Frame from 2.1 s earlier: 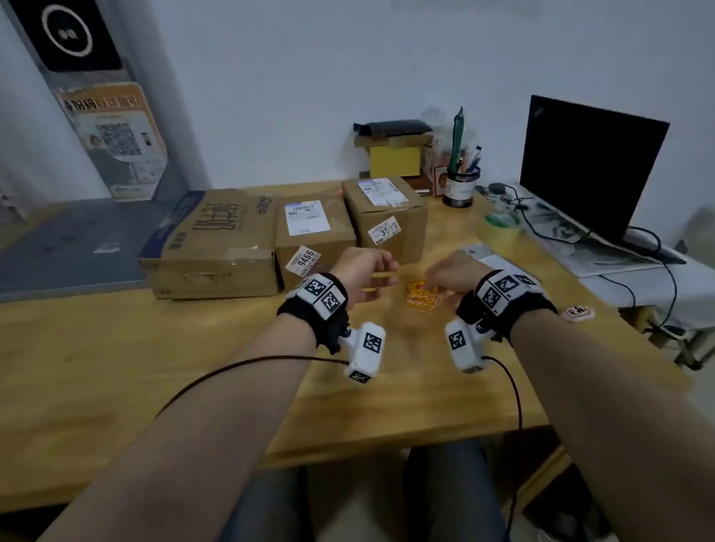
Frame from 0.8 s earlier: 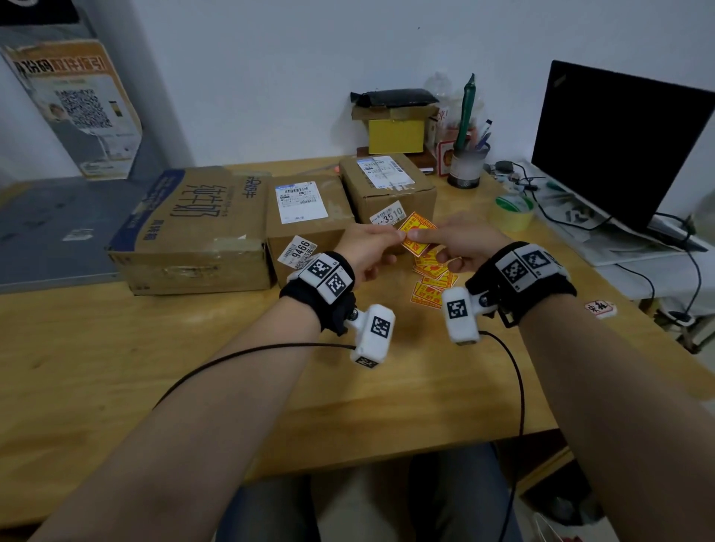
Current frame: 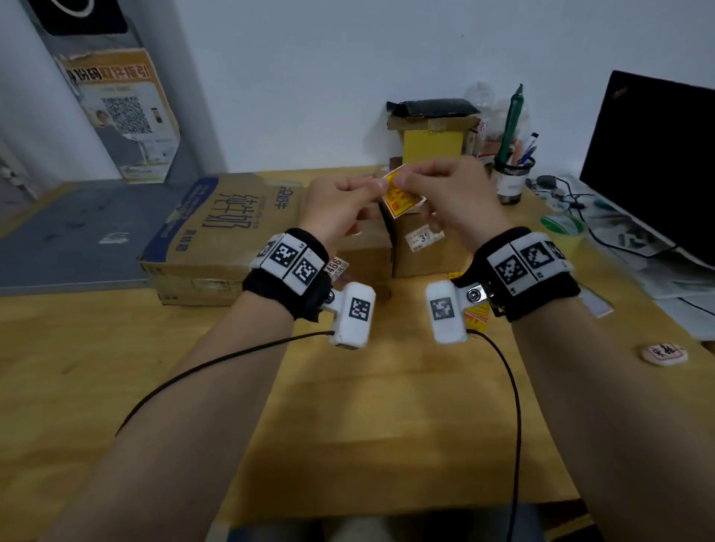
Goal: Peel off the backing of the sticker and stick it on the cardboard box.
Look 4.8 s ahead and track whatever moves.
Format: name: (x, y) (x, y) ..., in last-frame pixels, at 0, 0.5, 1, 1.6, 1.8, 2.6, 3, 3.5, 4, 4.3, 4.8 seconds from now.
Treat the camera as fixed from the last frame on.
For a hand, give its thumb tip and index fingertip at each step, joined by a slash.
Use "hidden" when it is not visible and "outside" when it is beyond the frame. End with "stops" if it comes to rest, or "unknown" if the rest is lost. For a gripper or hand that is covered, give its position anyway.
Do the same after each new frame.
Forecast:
yellow and red fragile sticker: (400, 193) (352, 161) (353, 171) (351, 170) (352, 168) (363, 166) (368, 148) (372, 146) (367, 171) (363, 178) (361, 154)
white sticker backing paper: hidden hidden hidden hidden hidden (345, 166) (332, 162) (328, 170) (351, 210) (352, 211) (398, 230)
left hand: (383, 182)/(381, 187) (340, 164)/(352, 165) (340, 171)/(351, 172) (342, 170)/(353, 172) (343, 169)/(354, 172) (332, 175)/(332, 186) (310, 172)/(321, 177) (322, 174)/(326, 179) (326, 184)/(333, 189) (333, 190)/(339, 195) (387, 208)/(396, 226)
right hand: (399, 177)/(400, 179) (359, 165)/(355, 157) (358, 173)/(355, 166) (355, 172)/(355, 168) (355, 167)/(355, 170) (376, 161)/(372, 164) (389, 153)/(386, 155) (390, 151)/(386, 144) (386, 161)/(380, 163) (382, 169)/(374, 171) (388, 143)/(377, 145)

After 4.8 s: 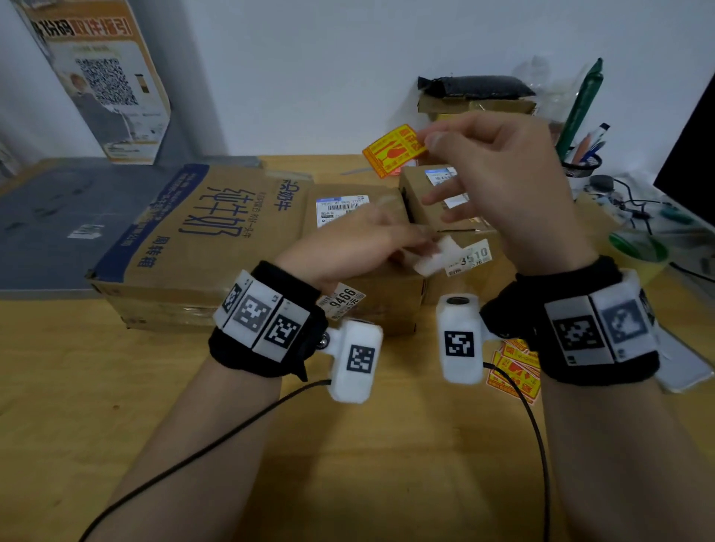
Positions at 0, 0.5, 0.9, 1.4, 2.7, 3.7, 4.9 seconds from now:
yellow and red fragile sticker: (394, 150) (369, 221) (347, 227) (343, 240) (346, 252) (336, 262) (344, 258)
left hand: (423, 226)/(433, 249) (350, 194)/(356, 216) (345, 213)/(347, 223) (344, 216)/(339, 234) (354, 242)/(344, 240) (323, 243)/(337, 222) (321, 248)/(341, 218)
right hand: (436, 136)/(419, 137) (401, 197)/(391, 178) (378, 199)/(385, 179) (369, 225)/(376, 240) (365, 244)/(381, 250) (350, 210)/(338, 260) (365, 222)/(371, 247)

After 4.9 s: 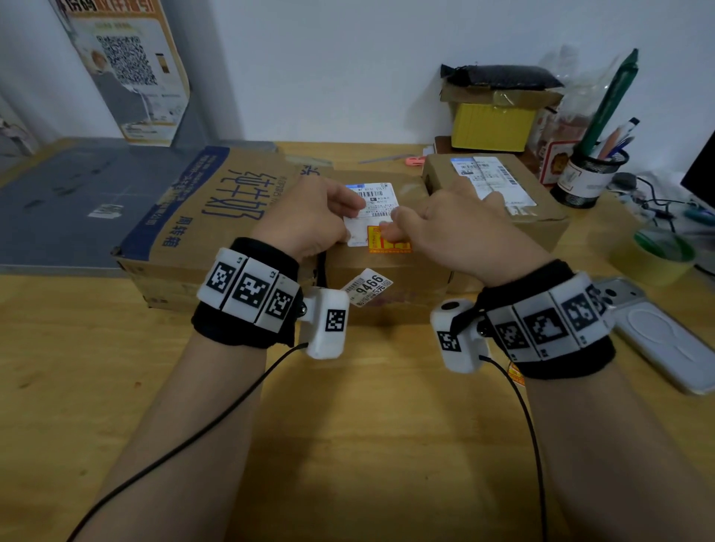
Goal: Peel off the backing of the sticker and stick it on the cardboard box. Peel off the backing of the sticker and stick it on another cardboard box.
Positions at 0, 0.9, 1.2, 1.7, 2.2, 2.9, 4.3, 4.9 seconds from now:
yellow and red fragile sticker: (388, 240) (382, 146) stops
small cardboard box labeled 9466: (382, 257) (382, 257) (377, 256) (363, 219) (386, 138) stops
small cardboard box labeled 3510: (495, 206) (495, 206) (495, 206) (495, 206) (495, 206) (433, 251) (401, 248) (401, 248)
left hand: (344, 235)/(365, 205) (352, 222)/(374, 209) (377, 220)/(389, 218) (347, 186)/(342, 196) (365, 179)/(374, 200) (425, 220)/(414, 228) (500, 296)/(499, 291) (504, 296)/(508, 294)
right hand: (391, 210)/(394, 236) (418, 206)/(420, 236) (391, 263)/(397, 250) (390, 222)/(382, 216) (413, 183)/(392, 182) (462, 235)/(467, 230) (522, 333)/(535, 314) (507, 338)/(547, 321)

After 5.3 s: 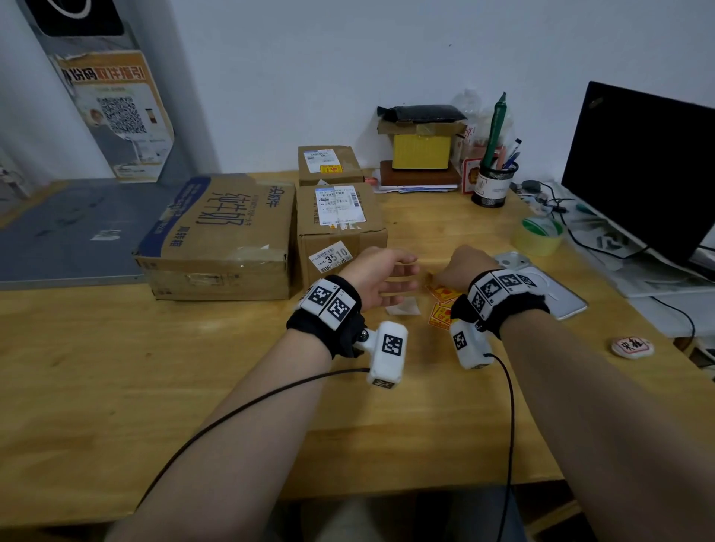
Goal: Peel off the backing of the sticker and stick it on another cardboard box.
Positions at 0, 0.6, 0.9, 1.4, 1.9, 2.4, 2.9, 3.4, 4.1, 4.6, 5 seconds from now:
yellow and red fragile sticker: (440, 291) (381, 184) (350, 168) (336, 178) (338, 182) (339, 169) (342, 170) (346, 179) (343, 170) (326, 173) (327, 178)
white sticker backing paper: hidden hidden hidden hidden hidden hidden hidden hidden (355, 170) (360, 181) (395, 200)
left hand: (413, 258)/(419, 258) (358, 180)/(376, 195) (332, 170)/(337, 176) (324, 171)/(326, 172) (333, 165)/(341, 159) (333, 164)/(343, 159) (334, 167)/(343, 160) (339, 166)/(348, 166) (331, 165)/(337, 169) (305, 164)/(316, 168) (304, 169)/(318, 163)
right hand: (430, 281)/(452, 282) (398, 183)/(390, 175) (363, 165)/(361, 164) (351, 174)/(351, 170) (343, 175)/(345, 175) (346, 166)/(341, 168) (347, 169)/(343, 169) (351, 172)/(345, 178) (360, 172)/(353, 178) (379, 179)/(378, 193) (397, 171)/(396, 173)

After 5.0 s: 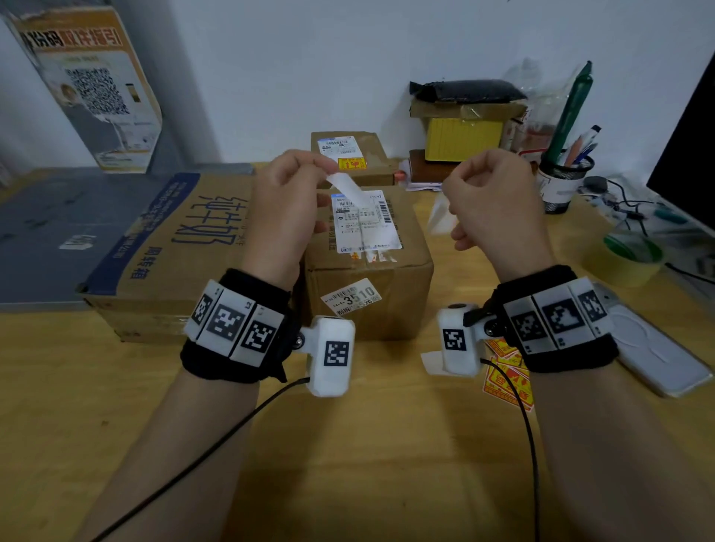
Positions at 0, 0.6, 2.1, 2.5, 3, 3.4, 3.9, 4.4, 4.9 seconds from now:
yellow and red fragile sticker: (349, 188) (368, 189) (382, 185) (375, 207) (371, 239) (372, 240) (371, 242) stops
white sticker backing paper: (441, 215) (423, 340) stops
left hand: (316, 173)/(337, 166) (332, 156)/(351, 171) (342, 176)/(356, 183) (358, 198)/(362, 213) (364, 236)/(356, 244) (364, 241)/(353, 242) (364, 241)/(353, 240) (365, 243)/(352, 243) (355, 229)/(339, 244)
right hand: (450, 176)/(448, 179) (361, 242)/(361, 223) (406, 183)/(402, 195) (397, 192)/(394, 208) (378, 230)/(389, 243) (377, 232)/(387, 240) (376, 236)/(392, 246) (375, 244)/(396, 250) (377, 234)/(405, 240)

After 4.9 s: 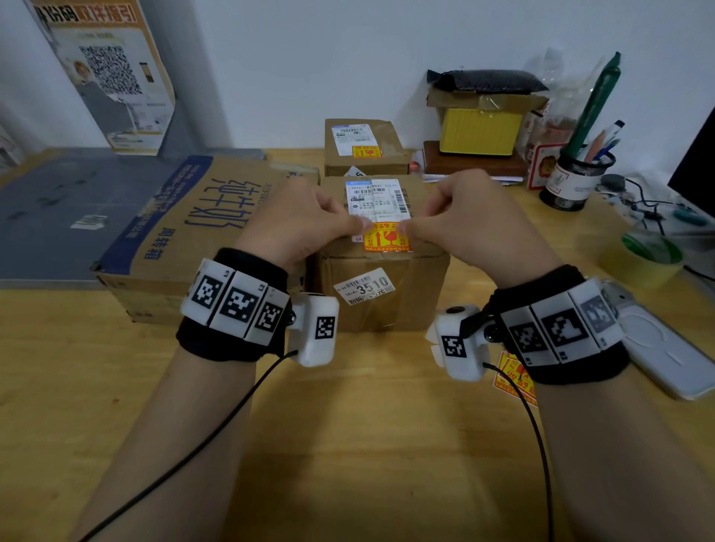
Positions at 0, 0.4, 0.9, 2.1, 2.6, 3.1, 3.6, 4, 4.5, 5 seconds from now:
yellow and red fragile sticker: (387, 236) (383, 240) (375, 234) (383, 239) (383, 239) (516, 169) stops
small cardboard box labeled 3510: (383, 255) (383, 255) (383, 255) (383, 255) (383, 255) (383, 255) (378, 253) (465, 182) (483, 198) (474, 180)
left hand: (371, 217)/(354, 231) (340, 171)/(358, 204) (348, 178)/(358, 203) (357, 188)/(359, 213) (360, 191)/(364, 211) (359, 203)/(366, 200) (330, 242)/(333, 204) (404, 193)/(409, 157) (459, 168)/(460, 161) (419, 156)/(431, 138)
right hand: (394, 223)/(422, 230) (379, 198)/(360, 230) (374, 210)/(363, 244) (401, 201)/(377, 239) (406, 213)/(424, 246) (418, 214)/(409, 256) (415, 241)/(415, 245) (486, 211)/(522, 165) (500, 193)/(514, 176) (464, 176)/(475, 153)

